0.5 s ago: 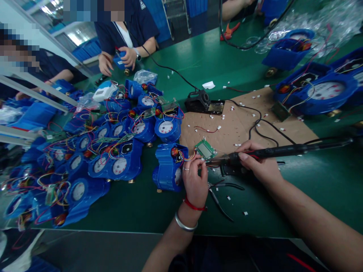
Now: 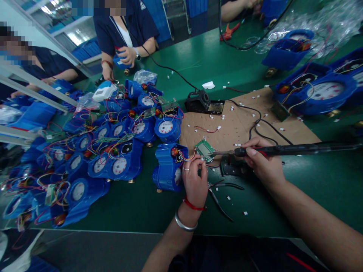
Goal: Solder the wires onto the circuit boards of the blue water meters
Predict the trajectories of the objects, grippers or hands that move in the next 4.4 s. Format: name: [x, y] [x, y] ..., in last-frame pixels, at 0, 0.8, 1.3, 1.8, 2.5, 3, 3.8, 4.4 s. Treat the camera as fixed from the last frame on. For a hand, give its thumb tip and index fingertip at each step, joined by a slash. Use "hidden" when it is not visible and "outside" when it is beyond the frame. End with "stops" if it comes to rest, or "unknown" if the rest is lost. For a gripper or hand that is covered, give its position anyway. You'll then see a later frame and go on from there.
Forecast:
black soldering iron: [278, 150] [275, 103] [219, 92] [219, 92] [219, 92] [219, 92] [219, 92] hidden
blue water meter with wired circuit board: [170, 168] [170, 168] [170, 168] [171, 166] [171, 170] [163, 194] [156, 165] [161, 162]
left hand: [203, 163]/[205, 163] [203, 179]/[205, 166] [160, 205]/[160, 191] [172, 180]/[163, 166] [174, 174]/[157, 161] [139, 204]/[146, 191] [130, 174]/[141, 165] [79, 225]/[61, 229]
right hand: [245, 150]/[244, 149] [245, 102]/[246, 106] [208, 98]/[207, 102] [242, 167]/[237, 162] [241, 161]/[236, 158] unknown

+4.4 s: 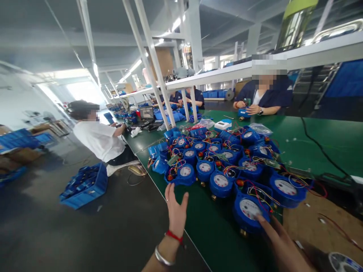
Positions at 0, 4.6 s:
blue water meter with wired circuit board: [251, 207] [281, 204]

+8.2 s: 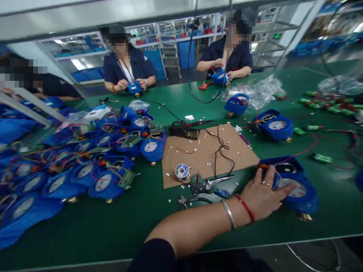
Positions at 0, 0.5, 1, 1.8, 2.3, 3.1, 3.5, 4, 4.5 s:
blue water meter with wired circuit board: [292, 187] [266, 177] stops
blue water meter with wired circuit board: [275, 183] [186, 203] [143, 212] [143, 210] [148, 195] [146, 184] [149, 184] [151, 190] [151, 190]
green circuit board with LCD: hidden [173, 243] [122, 248] [160, 184] [174, 179] [175, 171] [173, 168] [177, 167] [181, 166]
left hand: [285, 204]/[294, 185] [167, 224]/[172, 200] [130, 215]/[133, 209] [118, 209]/[118, 203] [144, 195]/[133, 180] [143, 183]/[138, 172] [147, 188]/[141, 175] [171, 186]/[174, 179] [158, 192]/[162, 180]

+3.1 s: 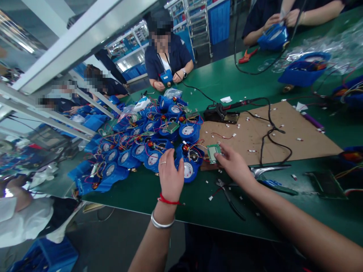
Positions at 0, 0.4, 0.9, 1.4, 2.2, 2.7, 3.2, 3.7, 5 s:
green circuit board with LCD: [214, 153] [213, 150] [217, 149] [221, 149] [219, 151] stops
left hand: [185, 161]/[180, 151] [188, 166]/[182, 154] [211, 167]/[213, 160] [200, 170]/[203, 160] [203, 154]/[207, 156] [204, 148]/[204, 148] [216, 172]/[219, 164] [215, 167]/[216, 165] [217, 171]/[219, 170]
right hand: [216, 154]/[217, 143] [212, 154]/[215, 139] [217, 153]/[218, 138] [221, 153]/[222, 138] stops

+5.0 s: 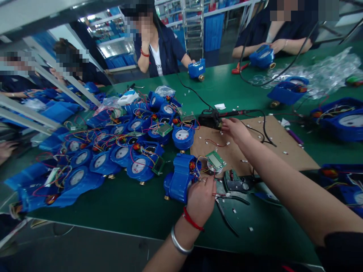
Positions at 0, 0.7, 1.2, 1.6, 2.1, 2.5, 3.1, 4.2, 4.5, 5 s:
black soldering iron: hidden [284, 152] [278, 181] [276, 180] [275, 180] [275, 181] [278, 180] [278, 177] stops
left hand: [214, 183]/[215, 182] [213, 178]/[215, 174] [214, 177]/[215, 175] [214, 177]/[214, 174] [213, 178]/[214, 175] [212, 178]/[213, 175] [212, 178]/[213, 175] [211, 179]/[210, 169] stops

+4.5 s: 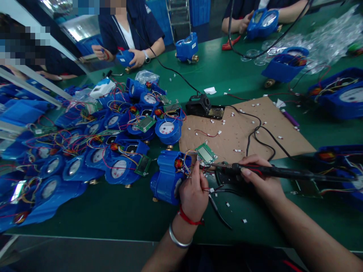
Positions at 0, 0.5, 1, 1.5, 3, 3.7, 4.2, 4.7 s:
black soldering iron: [272, 172] [271, 172] [272, 171] [272, 171] [289, 124] [224, 101] stops
green-handled wire stripper: [230, 178] [230, 178] [230, 178] [230, 178] [230, 178] [230, 178] [228, 214] [284, 202]
left hand: [202, 176]/[199, 161] [201, 175]/[200, 162] [201, 175]/[200, 162] [201, 175]/[200, 162] [215, 202]/[218, 195] [204, 197]/[210, 186] [215, 216]/[220, 198] [220, 201]/[226, 197]
right hand: [241, 170]/[241, 165] [241, 170]/[240, 165] [242, 169]/[241, 165] [242, 169]/[242, 164] [257, 116]/[257, 113] [223, 133]/[220, 129] [216, 209]/[206, 190] [284, 234]/[257, 207]

